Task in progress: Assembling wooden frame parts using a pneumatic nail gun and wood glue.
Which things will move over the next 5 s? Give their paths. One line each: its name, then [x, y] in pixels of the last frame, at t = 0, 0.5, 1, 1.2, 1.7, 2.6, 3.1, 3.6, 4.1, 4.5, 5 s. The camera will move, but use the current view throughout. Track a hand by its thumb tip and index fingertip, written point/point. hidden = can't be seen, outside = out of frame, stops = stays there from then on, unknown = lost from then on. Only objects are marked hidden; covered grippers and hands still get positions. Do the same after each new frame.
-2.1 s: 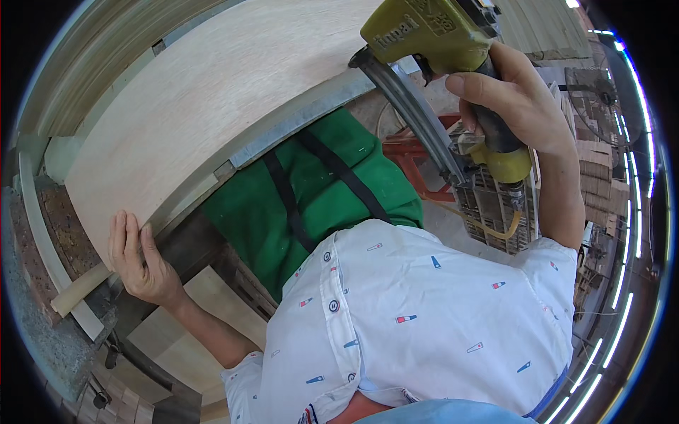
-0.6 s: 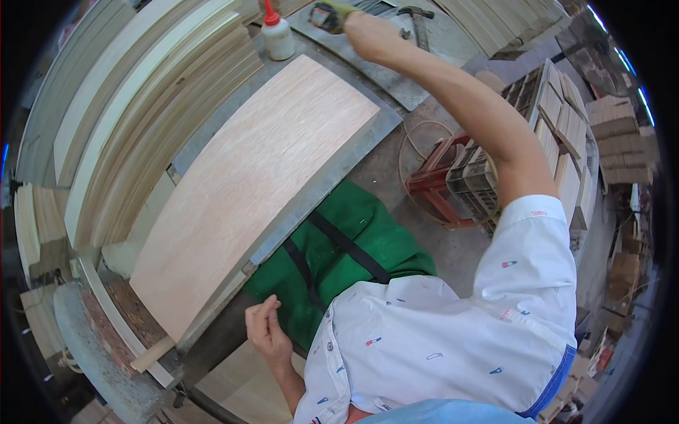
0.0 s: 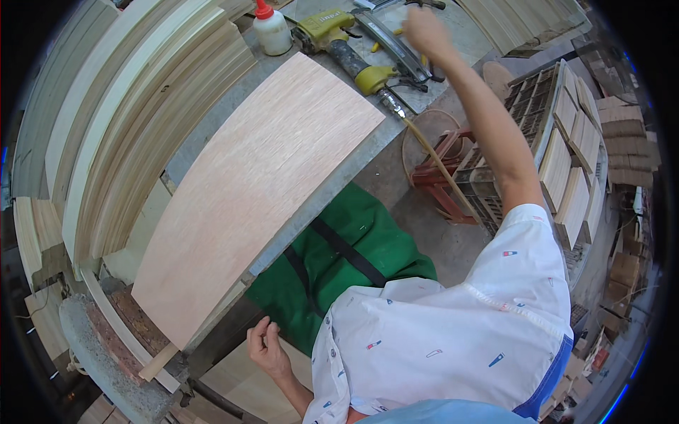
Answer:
yellow-handled cutting pliers: [384, 40] [387, 22] [247, 296] outside [249, 372] [312, 289] [185, 288] [90, 360] [130, 315] [126, 281] [129, 274]
wooden frame with plywood panel: [246, 185] [246, 185] [246, 185] [246, 185] [246, 185] [249, 175] [248, 184] [219, 181] [229, 183] [221, 191] [224, 194]
left hand: [274, 325]/[268, 319] [286, 320]/[284, 312] [305, 296]/[280, 279] [311, 316]/[255, 262] [342, 339]/[266, 303] [203, 323]/[192, 319] [154, 337]/[146, 336] [158, 307]/[116, 298] [186, 314]/[136, 280] [182, 310]/[135, 277] [182, 309]/[134, 277]
right hand: [400, 22]/[407, 20] [416, 9]/[427, 8] unknown

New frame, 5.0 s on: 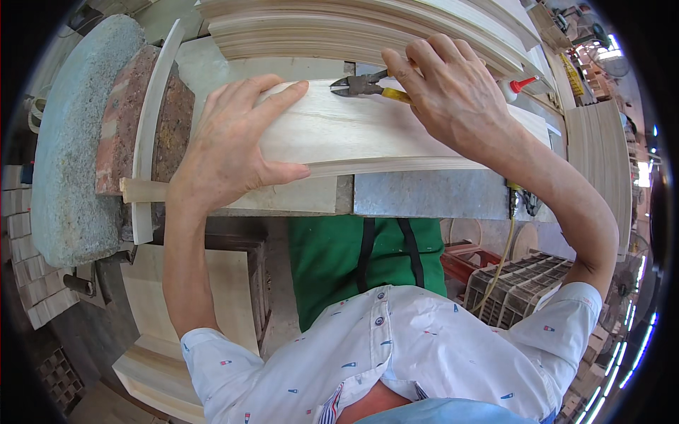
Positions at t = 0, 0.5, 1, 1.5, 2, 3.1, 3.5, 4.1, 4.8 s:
yellow-handled cutting pliers: [380, 87] [379, 87] [380, 89] [380, 88] [379, 89] [375, 84] [367, 86] [361, 78] [439, 152]
wooden frame with plywood panel: [371, 129] [373, 129] [372, 130] [372, 130] [371, 131] [372, 135] [369, 136] [366, 138] [389, 190]
right hand: [409, 81]/[400, 53] [412, 84]/[411, 63] [408, 93]/[408, 80] [408, 85]/[407, 61] [406, 88]/[409, 69] [396, 89]/[406, 72] [388, 90]/[404, 71] [391, 85]/[405, 89] [446, 167]/[459, 137]

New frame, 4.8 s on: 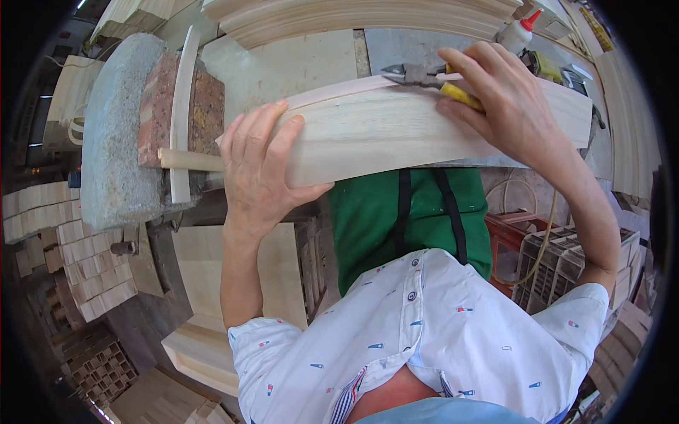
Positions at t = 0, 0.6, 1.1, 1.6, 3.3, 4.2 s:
yellow-handled cutting pliers: [437, 81] [517, 103] [583, 120] hidden hidden [608, 141]
wooden frame with plywood panel: [398, 127] [386, 135] [423, 128] [413, 141] [369, 62] [405, 73]
left hand: [312, 177]/[299, 117] [320, 193]/[302, 147] [318, 206]/[296, 157] [321, 210]/[300, 153] [259, 84]/[316, 116] [243, 156]/[247, 140]
right hand: [450, 95]/[452, 61] [528, 130]/[524, 78] [580, 116]/[586, 128] [587, 125]/[593, 127] [548, 62]/[483, 29] [503, 128]/[490, 112]

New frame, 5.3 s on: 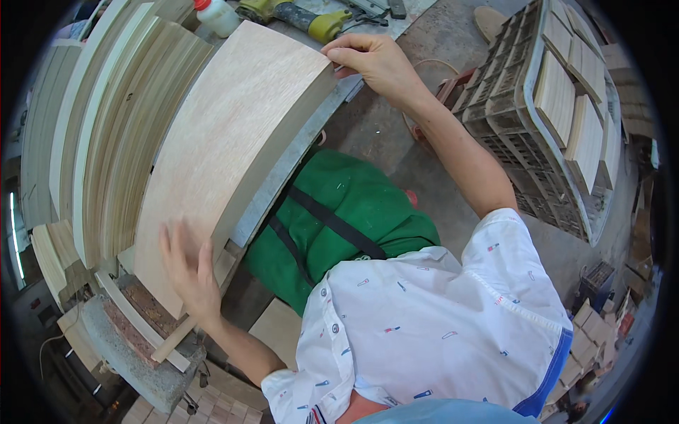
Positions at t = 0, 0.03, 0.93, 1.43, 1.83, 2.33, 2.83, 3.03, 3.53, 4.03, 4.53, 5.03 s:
olive-green pneumatic nail gun: [299, 16] [299, 16] [299, 16] [299, 16] [299, 16] outside [428, 10] [421, 33] [394, 58] [392, 59] [384, 57] [350, 4]
wooden frame with plywood panel: [228, 148] [228, 149] [229, 151] [222, 149] [218, 156] stops
left hand: [200, 243]/[171, 228] [204, 240]/[175, 223] [172, 299]/[163, 301] [172, 298]/[160, 300] [326, 108]/[316, 64] [328, 103]/[328, 59] [329, 90]/[330, 52] [325, 91]/[326, 54] stops
right hand: [335, 51]/[326, 53] [333, 53]/[325, 54] [347, 50]/[347, 56] [343, 45]/[341, 48] [339, 51]/[342, 53] [294, 11]/outside outside [406, 7]/[425, 3] [389, 45]/[416, 47] [396, 47]/[419, 44] [387, 42]/[409, 38] outside

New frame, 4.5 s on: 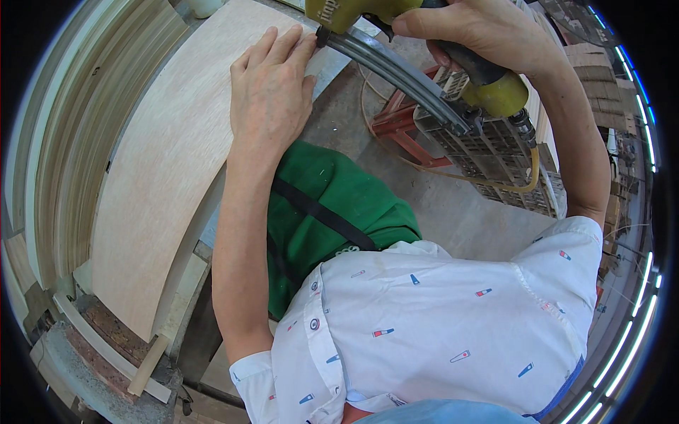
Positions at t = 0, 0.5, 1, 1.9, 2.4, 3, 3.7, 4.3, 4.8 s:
olive-green pneumatic nail gun: [416, 34] outside outside outside [241, 50] [130, 366] [138, 369] [124, 369] [96, 335]
right hand: [399, 24]/[411, 26] outside outside outside [251, 20]/[273, 3] [127, 359]/[117, 331] [139, 362]/[131, 339] [119, 361]/[114, 339] [92, 333]/[88, 319]

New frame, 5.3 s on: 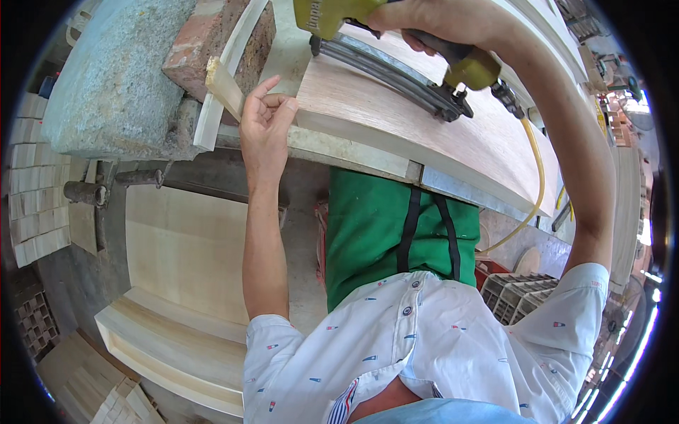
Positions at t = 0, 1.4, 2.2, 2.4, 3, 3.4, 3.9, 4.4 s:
olive-green pneumatic nail gun: [395, 34] [481, 149] [529, 205] [529, 206] [557, 235] [554, 237] [586, 230] [564, 166]
left hand: [294, 100]/[280, 78] [279, 94]/[275, 78] [268, 92]/[271, 80] [267, 91]/[271, 79] [250, 95]/[254, 82] [248, 93]/[251, 81] [251, 91]/[254, 80] [267, 103]/[273, 96]
right hand: [374, 24]/[375, 21] [473, 153]/[480, 138] [527, 216]/[525, 201] [527, 215]/[528, 203] [556, 239]/[554, 235] [553, 240]/[553, 235] [593, 215]/[592, 214] [560, 173]/[559, 168]

